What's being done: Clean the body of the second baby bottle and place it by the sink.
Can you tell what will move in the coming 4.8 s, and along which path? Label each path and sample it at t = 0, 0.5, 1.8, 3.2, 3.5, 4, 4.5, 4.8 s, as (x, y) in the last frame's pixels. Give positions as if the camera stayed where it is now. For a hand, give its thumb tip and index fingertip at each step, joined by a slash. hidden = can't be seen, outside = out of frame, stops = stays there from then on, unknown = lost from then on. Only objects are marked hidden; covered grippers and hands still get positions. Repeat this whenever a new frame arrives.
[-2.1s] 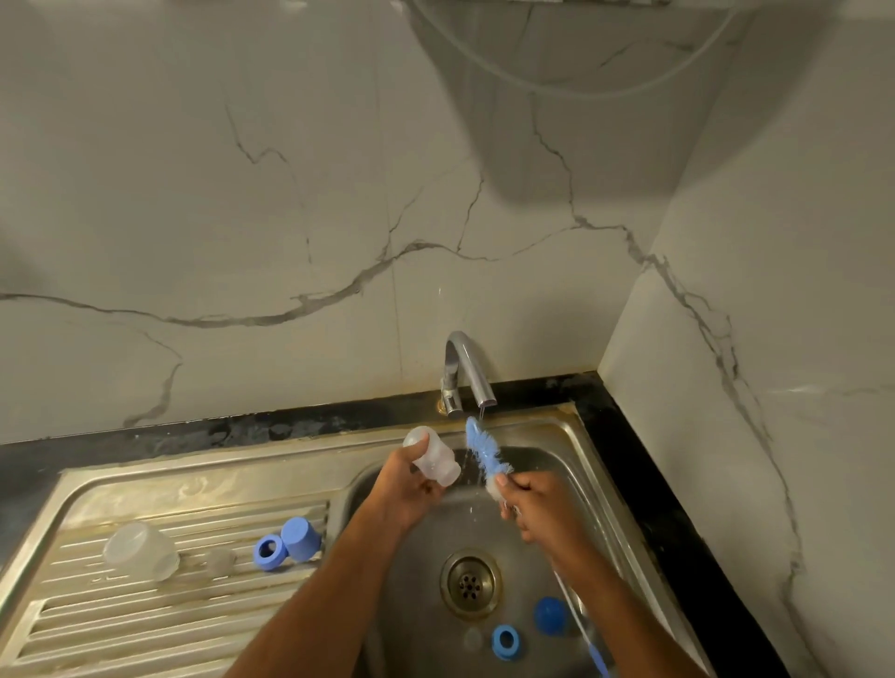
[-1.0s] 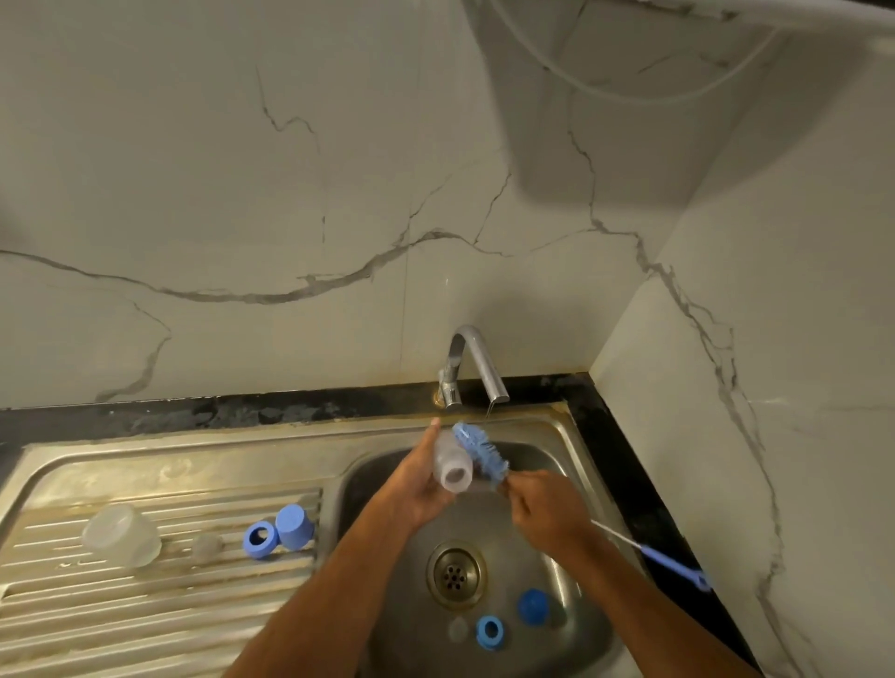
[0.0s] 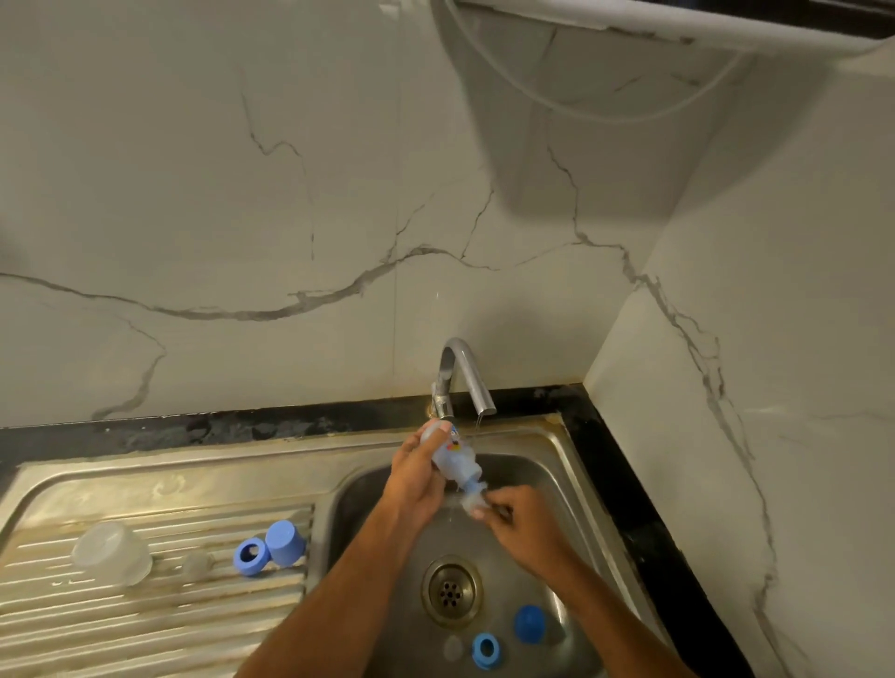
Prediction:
clear baby bottle with cartoon print: (450, 453) (440, 452) (453, 436) (450, 448) (462, 444) (446, 439) (434, 452) (433, 443)
blue bottle brush: (474, 493) (474, 482) (476, 474) (467, 482) (477, 477) (473, 473) (465, 494) (467, 490)
left hand: (448, 430)/(447, 433) (430, 418)/(433, 426) (439, 417)/(454, 436) (471, 428)/(465, 432) (476, 425)/(469, 423) (456, 411)/(450, 426) (450, 426)/(448, 429) (447, 421)/(445, 421)
right hand: (469, 512)/(470, 514) (489, 502)/(480, 499) (490, 497)/(478, 509) (478, 492)/(477, 516) (488, 492)/(477, 509) (485, 493)/(471, 506) (482, 513)/(469, 524) (480, 514)/(467, 522)

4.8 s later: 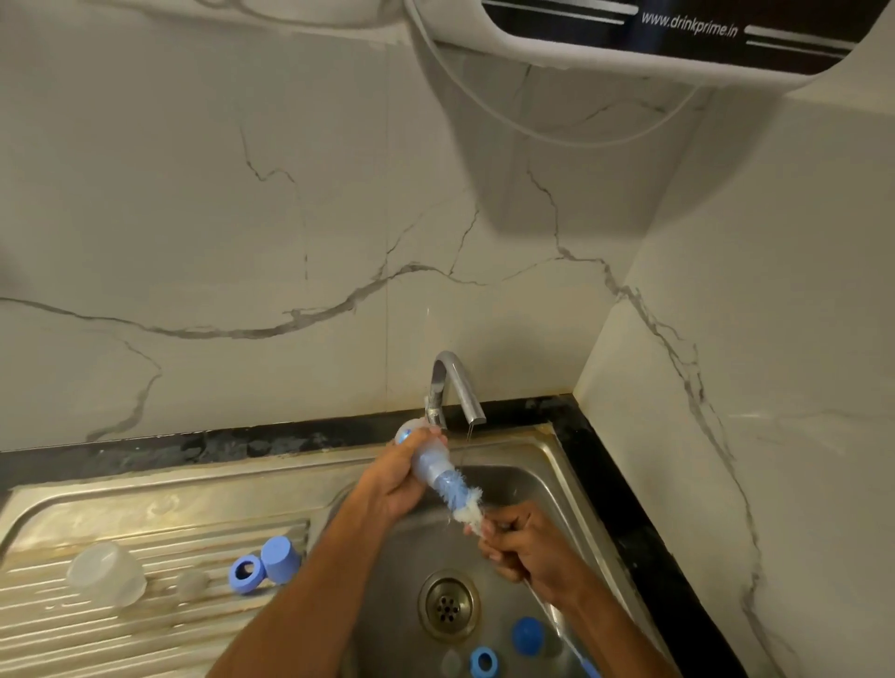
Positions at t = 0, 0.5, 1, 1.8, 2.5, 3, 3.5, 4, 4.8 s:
clear baby bottle with cartoon print: (427, 454) (439, 484) (422, 457) (421, 474) (435, 482) (418, 458) (404, 462) (422, 491) (411, 468)
blue bottle brush: (460, 499) (455, 512) (457, 503) (450, 512) (450, 515) (451, 505) (481, 496) (458, 510) (452, 498)
left hand: (440, 432)/(439, 433) (447, 463)/(449, 467) (438, 434)/(431, 429) (443, 457)/(436, 457) (447, 466)/(445, 474) (443, 437)/(442, 438) (390, 421)/(404, 441) (421, 435)/(436, 463) (423, 458)/(408, 453)
right hand: (474, 522)/(460, 531) (463, 525)/(474, 551) (471, 526)/(457, 534) (467, 528)/(457, 542) (465, 533)/(465, 547) (466, 528)/(451, 534) (502, 524)/(494, 538) (467, 522)/(462, 502) (445, 530)/(445, 528)

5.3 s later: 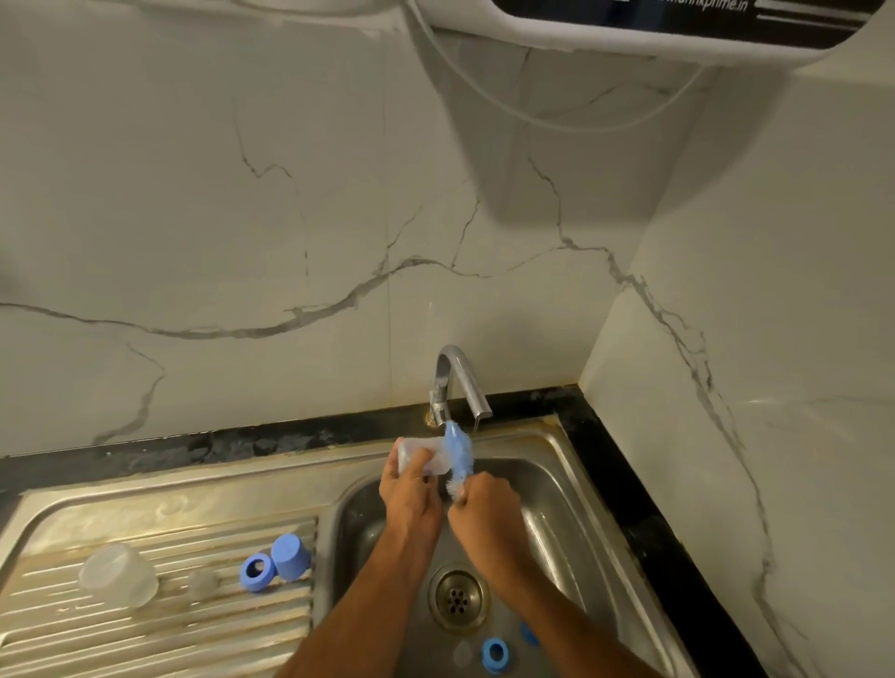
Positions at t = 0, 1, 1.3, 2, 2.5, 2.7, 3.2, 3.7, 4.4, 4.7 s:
clear baby bottle with cartoon print: (424, 454) (423, 453) (411, 461) (411, 459) (409, 455) (407, 458) (433, 474) (434, 491) (443, 487) (449, 486)
blue bottle brush: (460, 470) (456, 463) (449, 493) (455, 481) (448, 476) (444, 493) (454, 499) (463, 502) (474, 478) (473, 476)
left hand: (434, 450)/(413, 446) (428, 450)/(411, 444) (427, 450)/(411, 445) (427, 445)/(396, 439) (424, 443)/(424, 445) (420, 444)/(423, 448) (413, 438)/(438, 458) (426, 442)/(455, 464) (427, 442)/(459, 465) (448, 447)/(463, 463)
right hand: (456, 497)/(456, 497) (452, 491)/(454, 493) (447, 521)/(443, 530) (455, 503)/(453, 512) (453, 493)/(454, 504) (443, 509)/(444, 514) (469, 506)/(464, 508) (478, 516)/(468, 523) (481, 496)/(477, 507) (481, 495)/(478, 507)

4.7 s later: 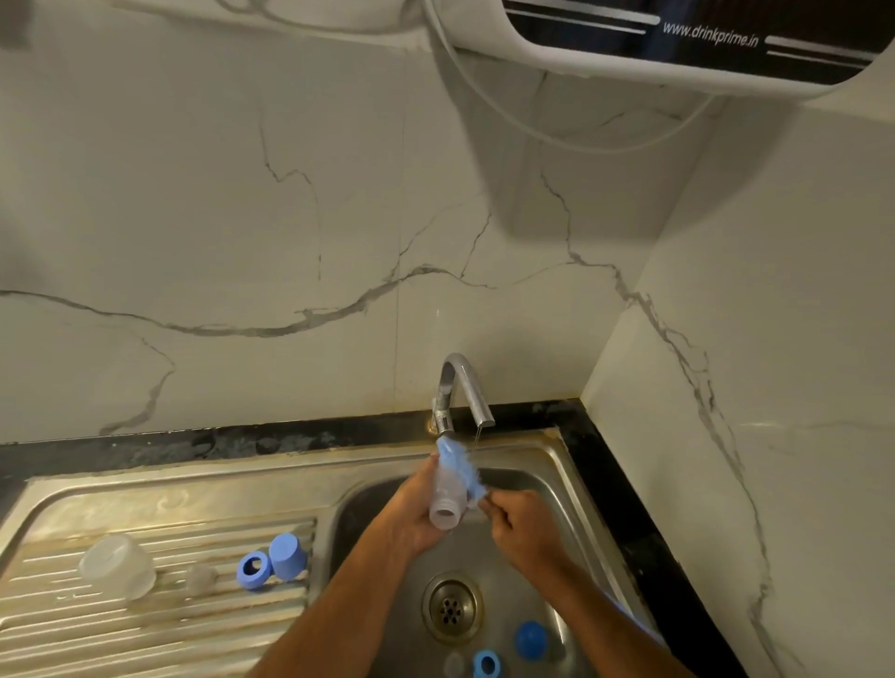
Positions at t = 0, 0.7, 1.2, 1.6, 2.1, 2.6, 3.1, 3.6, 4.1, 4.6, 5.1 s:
clear baby bottle with cartoon print: (449, 493) (439, 496) (445, 492) (446, 489) (441, 481) (453, 482) (467, 452) (480, 470) (455, 476) (470, 465) (470, 457)
blue bottle brush: (473, 485) (469, 508) (469, 513) (479, 494) (483, 502) (493, 507) (557, 491) (548, 491) (550, 498) stops
left hand: (449, 454)/(463, 472) (427, 458)/(456, 482) (440, 467)/(457, 475) (422, 453)/(458, 476) (460, 498)/(458, 464) (472, 494)/(463, 458) (481, 472)/(468, 432) (470, 473)/(460, 452) (449, 475)/(455, 479) (486, 488)/(468, 452) (488, 473)/(471, 444)
right hand: (480, 505)/(477, 516) (476, 523)/(473, 532) (476, 526)/(471, 536) (489, 514)/(484, 526) (492, 515)/(491, 527) (501, 525)/(507, 544) (558, 513)/(558, 544) (549, 512)/(551, 543) (552, 522)/(555, 553) stops

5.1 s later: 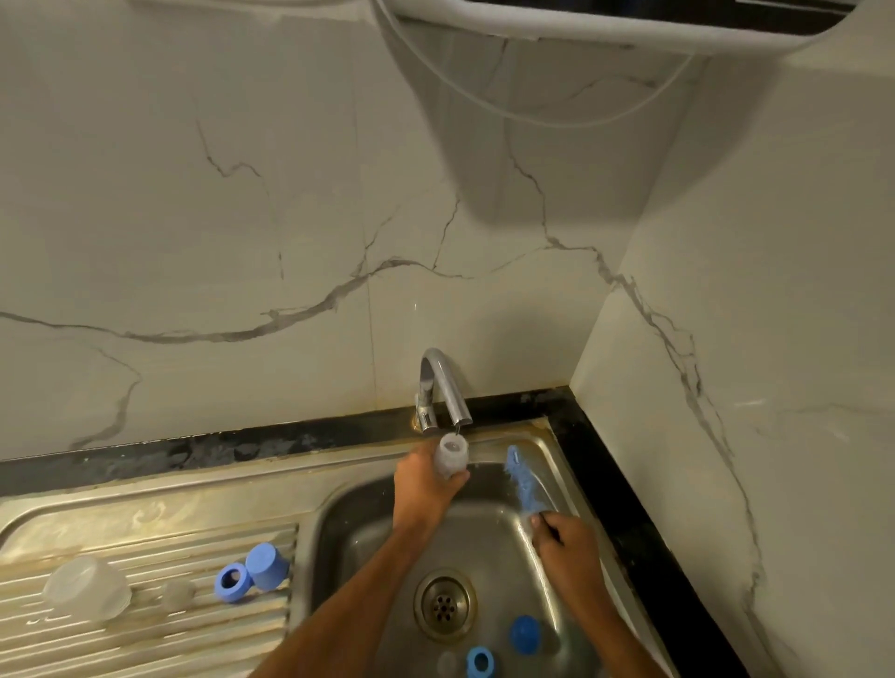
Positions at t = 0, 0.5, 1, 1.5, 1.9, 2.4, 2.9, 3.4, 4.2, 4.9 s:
clear baby bottle with cartoon print: (450, 456) (445, 456) (446, 455) (446, 453) (453, 467) (452, 459) (456, 451) (458, 455) (240, 592) outside
blue bottle brush: (529, 495) (528, 496) (526, 497) (527, 497) (527, 502) (528, 506) (533, 504) (525, 515) (365, 571) (277, 604)
left hand: (470, 472)/(451, 442) (469, 479)/(448, 448) (470, 478)/(448, 449) (470, 470)/(443, 438) (473, 480)/(452, 452) (471, 471)/(453, 446) (473, 470)/(453, 446) (484, 467)/(452, 448) (267, 608)/(248, 545) outside/(17, 653)
right hand: (532, 520)/(536, 551) (531, 521)/(534, 553) (528, 521)/(534, 554) (529, 521)/(530, 550) (531, 526)/(532, 557) (532, 528)/(531, 557) (537, 531)/(541, 563) (530, 541)/(540, 576) (375, 599)/(376, 649) (290, 634)/outside

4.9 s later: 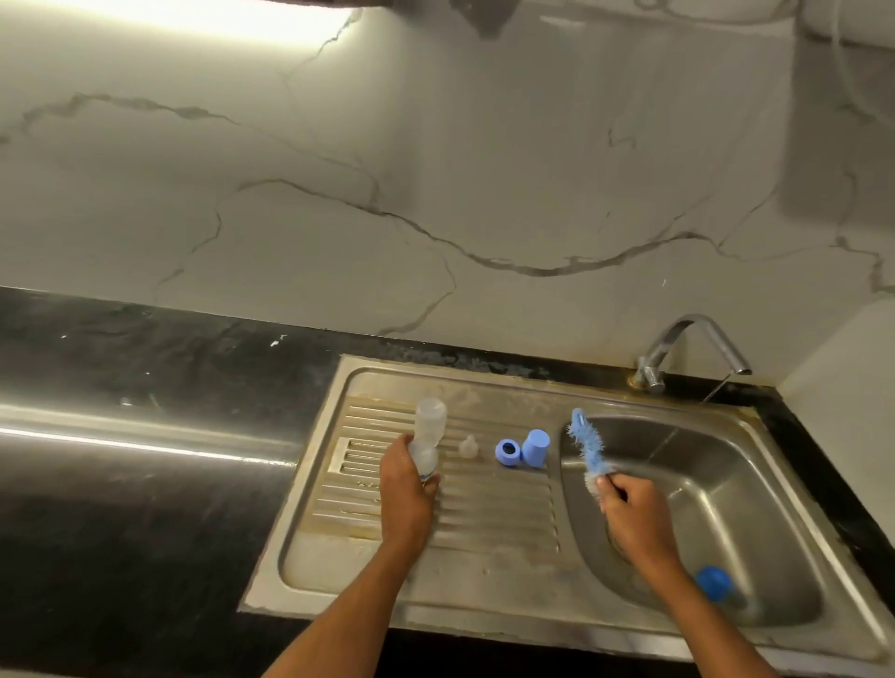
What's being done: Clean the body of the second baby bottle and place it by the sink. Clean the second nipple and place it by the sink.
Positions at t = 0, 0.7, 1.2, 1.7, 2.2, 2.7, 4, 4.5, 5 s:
blue bottle brush: (594, 459) (586, 457) (589, 458) (593, 456) (589, 448) (652, 462) (779, 487) (793, 472) (759, 465)
clear bottle nipple: hidden hidden hidden hidden hidden hidden (653, 483) (678, 425) (703, 429)
left hand: (441, 483)/(417, 438) (448, 481)/(422, 442) (449, 478)/(425, 444) (451, 478)/(426, 445) (450, 467)/(411, 431) (539, 453)/(514, 417) (667, 496)/(673, 488) (692, 424)/(681, 421) (707, 423)/(710, 422)
right hand: (602, 481)/(606, 511) (593, 478)/(598, 511) (596, 481)/(600, 514) (599, 479)/(601, 511) (595, 469)/(598, 501) (657, 481)/(659, 513) (783, 501)/(793, 525) (791, 487)/(807, 509) (769, 480)/(773, 492)

